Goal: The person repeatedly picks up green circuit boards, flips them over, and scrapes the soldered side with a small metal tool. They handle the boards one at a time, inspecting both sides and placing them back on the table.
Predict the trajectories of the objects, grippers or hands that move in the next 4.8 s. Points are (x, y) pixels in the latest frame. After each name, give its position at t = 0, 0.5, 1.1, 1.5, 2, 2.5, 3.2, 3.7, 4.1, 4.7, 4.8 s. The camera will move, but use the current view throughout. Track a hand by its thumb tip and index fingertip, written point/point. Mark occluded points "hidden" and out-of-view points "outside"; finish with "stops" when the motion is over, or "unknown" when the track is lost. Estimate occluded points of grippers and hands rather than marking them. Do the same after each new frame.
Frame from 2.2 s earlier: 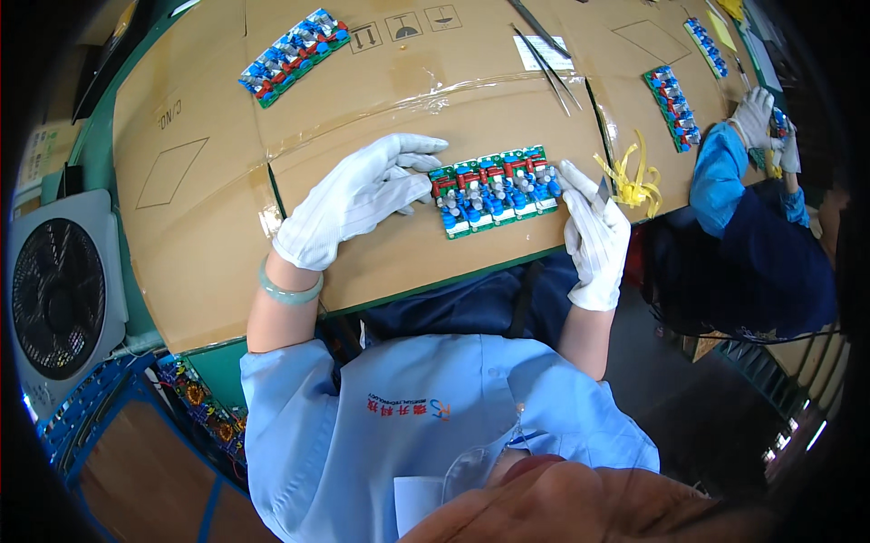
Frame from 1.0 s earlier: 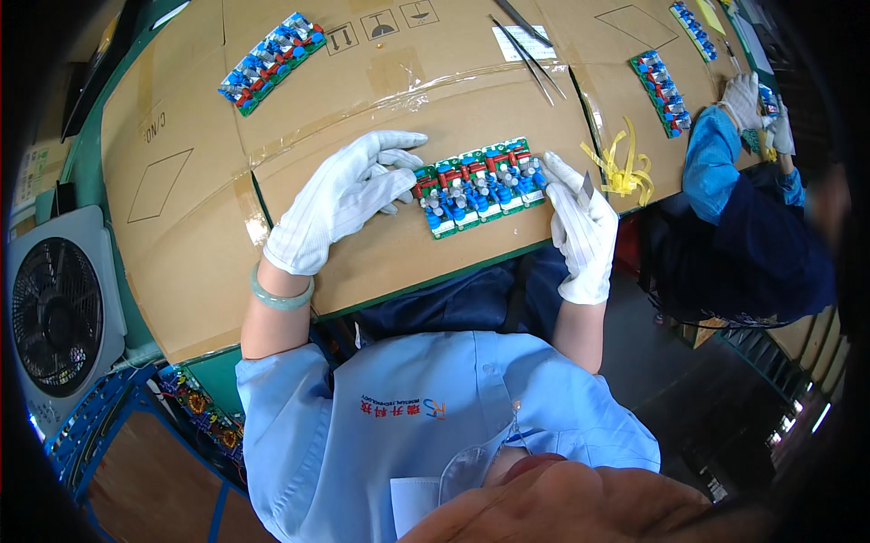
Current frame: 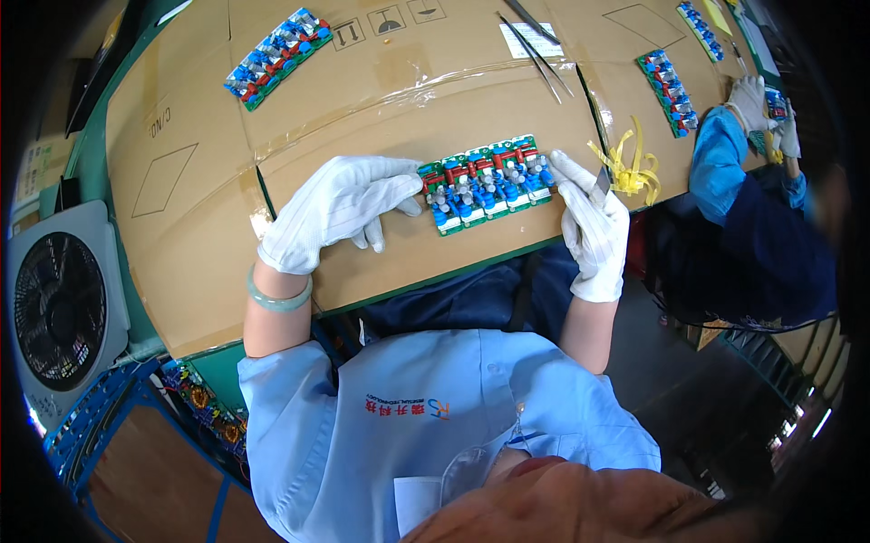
small flat metal blade: (600, 187) (594, 187) (592, 189) (587, 193) (598, 197) (608, 203) (580, 207) (555, 211) (550, 232) (578, 247) (573, 251)
left hand: (413, 177)/(417, 174) (415, 175)/(421, 183) (415, 172)/(421, 174) (423, 182)/(419, 155) (423, 186)/(425, 153) (423, 191)/(436, 160) (428, 191)/(437, 158) (427, 194)/(441, 162) (420, 194)/(445, 176) (419, 189)/(424, 166) (424, 187)/(419, 159)
right hand: (563, 184)/(559, 158) (551, 191)/(556, 155) (554, 189)/(558, 157) (552, 194)/(554, 161) (556, 192)/(562, 160) (565, 195)/(570, 165) (548, 198)/(577, 164) (519, 205)/(540, 164) (519, 210)/(532, 180) (553, 223)/(562, 199) (545, 229)/(553, 205)

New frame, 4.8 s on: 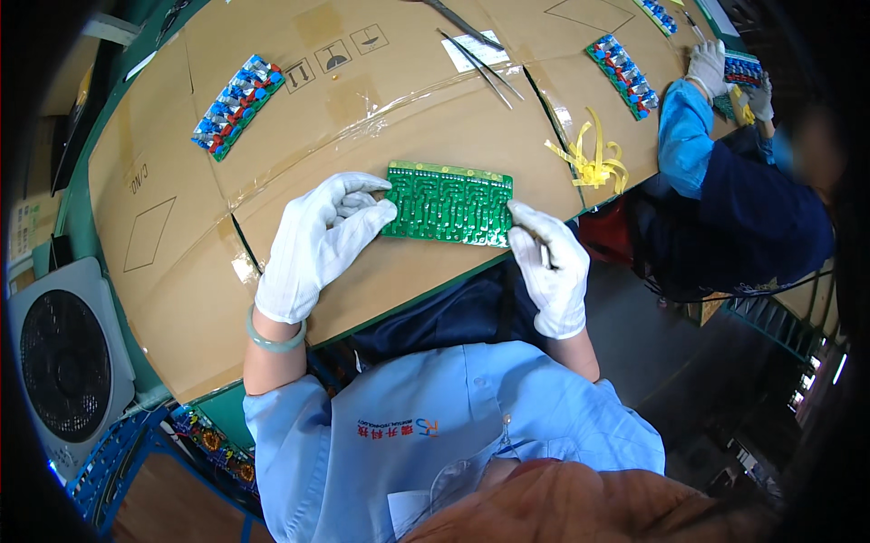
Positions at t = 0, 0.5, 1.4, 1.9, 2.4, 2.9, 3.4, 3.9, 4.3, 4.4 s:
green circuit board with blue and red components: (447, 205) (420, 207) (417, 211) (418, 211) (418, 212) (419, 211) (420, 210) (426, 208) stops
small flat metal blade: (545, 254) (525, 252) (487, 249) (489, 256) (486, 255) (485, 248) (478, 252) hidden hidden hidden
strip of yellow tape: (447, 168) (445, 184) (447, 190) (450, 191) (448, 190) (450, 189) (450, 190) (453, 185) (564, 63) (597, 65)
left hand: (388, 214)/(380, 188) (415, 224)/(383, 168) (407, 229)/(390, 167) (407, 229)/(390, 165) (406, 230)/(393, 164) (408, 227)/(393, 161) (406, 228)/(394, 161) (412, 225)/(396, 158) stops
right hand: (514, 236)/(518, 212) (506, 274)/(498, 245) (498, 269)/(501, 240) (501, 274)/(502, 240) (499, 270)/(501, 242) (495, 260)/(496, 231) (493, 263)/(477, 230) (511, 213)/(483, 178) (613, 109)/(598, 75) (645, 122)/(640, 93)

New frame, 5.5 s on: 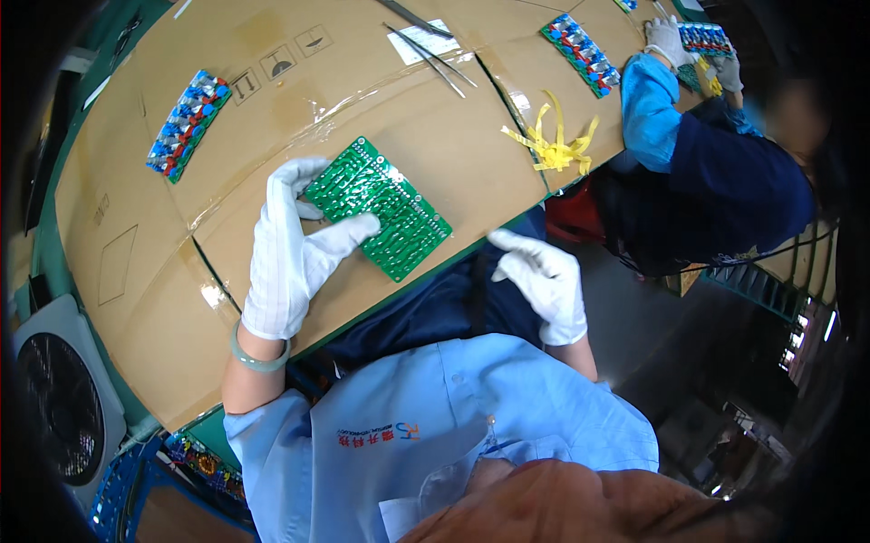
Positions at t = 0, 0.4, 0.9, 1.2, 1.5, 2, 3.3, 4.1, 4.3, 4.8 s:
green circuit board with blue and red components: (378, 208) (389, 207) (406, 173) (408, 176) (406, 179) (403, 176) (411, 176) (415, 178) (417, 178) (411, 183)
left hand: (367, 217)/(317, 160) (326, 212)/(327, 162) (345, 204)/(324, 148) (347, 209)/(333, 153) (344, 208)/(330, 153) (332, 200)/(329, 152) (331, 208)/(332, 150) (336, 214)/(334, 153) (336, 220)/(337, 155) (334, 216)/(332, 160)
right hand: (503, 264)/(500, 235) (451, 258)/(452, 224) (489, 180)/(483, 147) (488, 181)/(476, 137) (489, 183)/(476, 142) unknown

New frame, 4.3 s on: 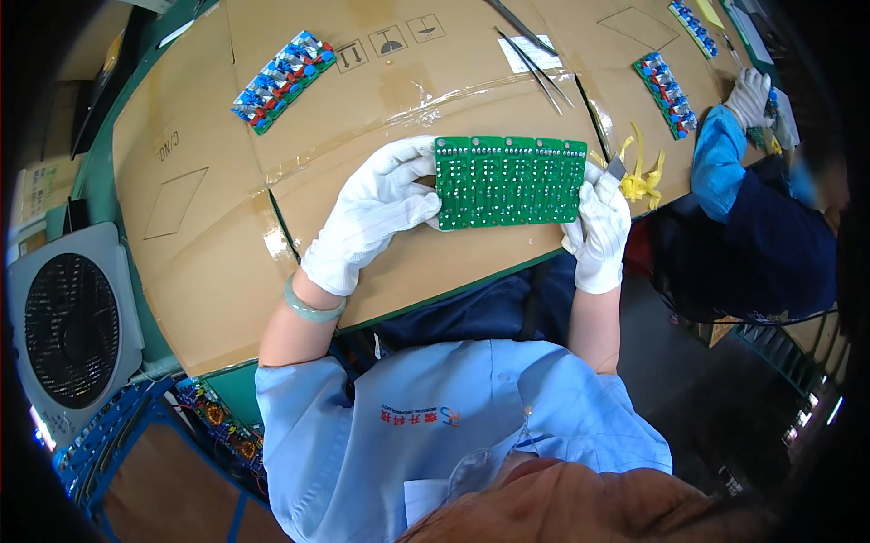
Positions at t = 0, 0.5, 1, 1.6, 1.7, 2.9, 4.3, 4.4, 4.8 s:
green circuit board with blue and red components: (510, 182) (503, 185) (502, 186) (506, 186) (503, 187) (501, 187) (508, 205) (504, 203) (502, 202)
small flat metal blade: (612, 175) (607, 174) (606, 174) (608, 174) (606, 175) (610, 183) (615, 198) (612, 194) (607, 190)
left hand: (432, 204)/(439, 144) (429, 200)/(432, 147) (429, 200)/(430, 145) (430, 202)/(431, 146) (431, 201)/(433, 145) (431, 197)/(436, 147) (440, 223)/(456, 232) (440, 224)/(453, 232) (436, 222)/(448, 230)

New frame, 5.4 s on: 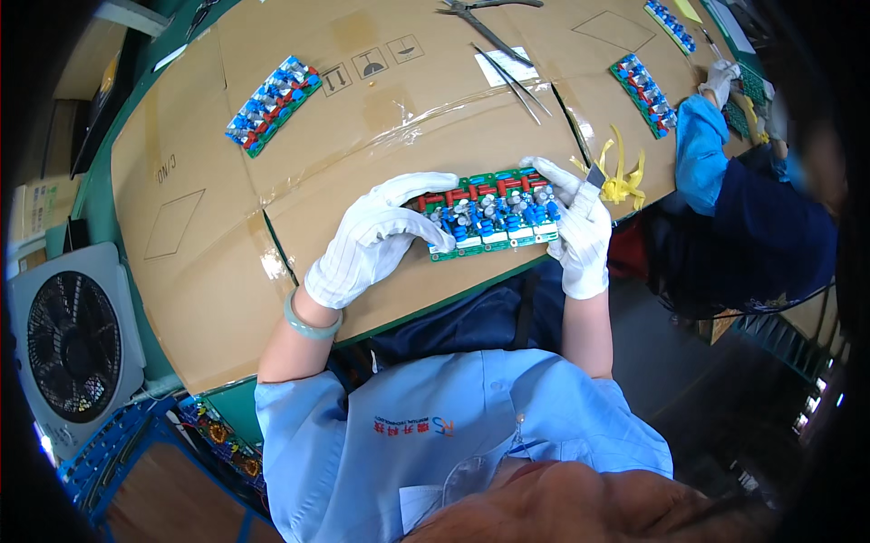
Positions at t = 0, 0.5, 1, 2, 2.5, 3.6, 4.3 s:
left hand: (428, 240)/(438, 246) (416, 237)/(431, 243) (422, 234)/(425, 246) (414, 214)/(416, 144) (420, 215)/(415, 145) stops
right hand: (554, 202)/(543, 163) (555, 201)/(546, 166) (548, 208)/(543, 164) (541, 217)/(544, 170) (542, 212)/(543, 167) (536, 216)/(540, 166) (551, 208)/(545, 164)

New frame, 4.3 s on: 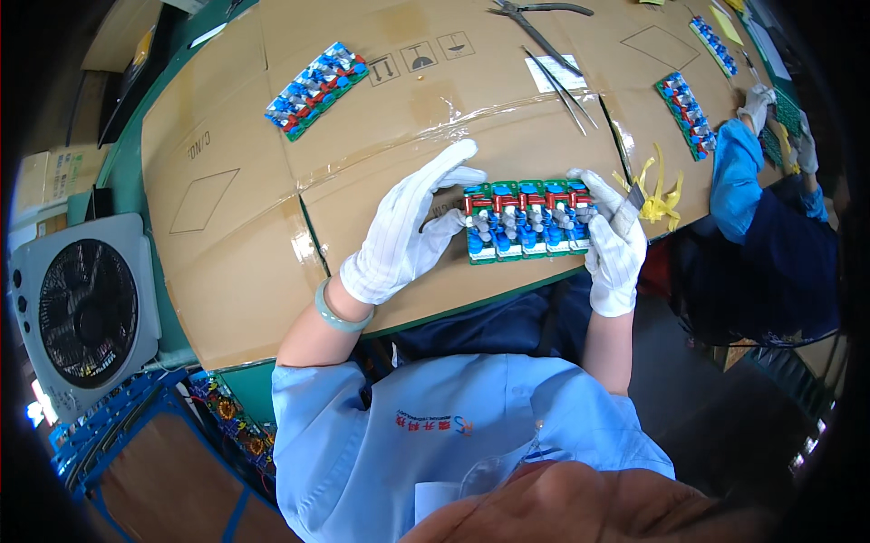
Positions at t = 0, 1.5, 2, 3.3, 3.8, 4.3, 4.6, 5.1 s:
green circuit board with blue and red components: (527, 220) (525, 215) (520, 216) (517, 219) (508, 216) (509, 218) (511, 218) (517, 220)
small flat metal blade: (629, 208) (623, 204) (619, 205) (612, 207) (608, 208) (608, 210) stops
left hand: (466, 215)/(464, 147) (463, 205)/(476, 168) (457, 203)/(481, 169) (454, 193)/(468, 172) (440, 187)/(458, 170) (445, 189)/(462, 172) (450, 190)/(466, 173) (458, 194)/(472, 174)
right hand: (591, 221)/(588, 176) (589, 214)/(583, 174) (582, 215)/(578, 176) (583, 218)/(568, 184) (574, 221)/(566, 185) (570, 220)/(566, 183) (571, 221)/(567, 185) (577, 221)/(573, 189)

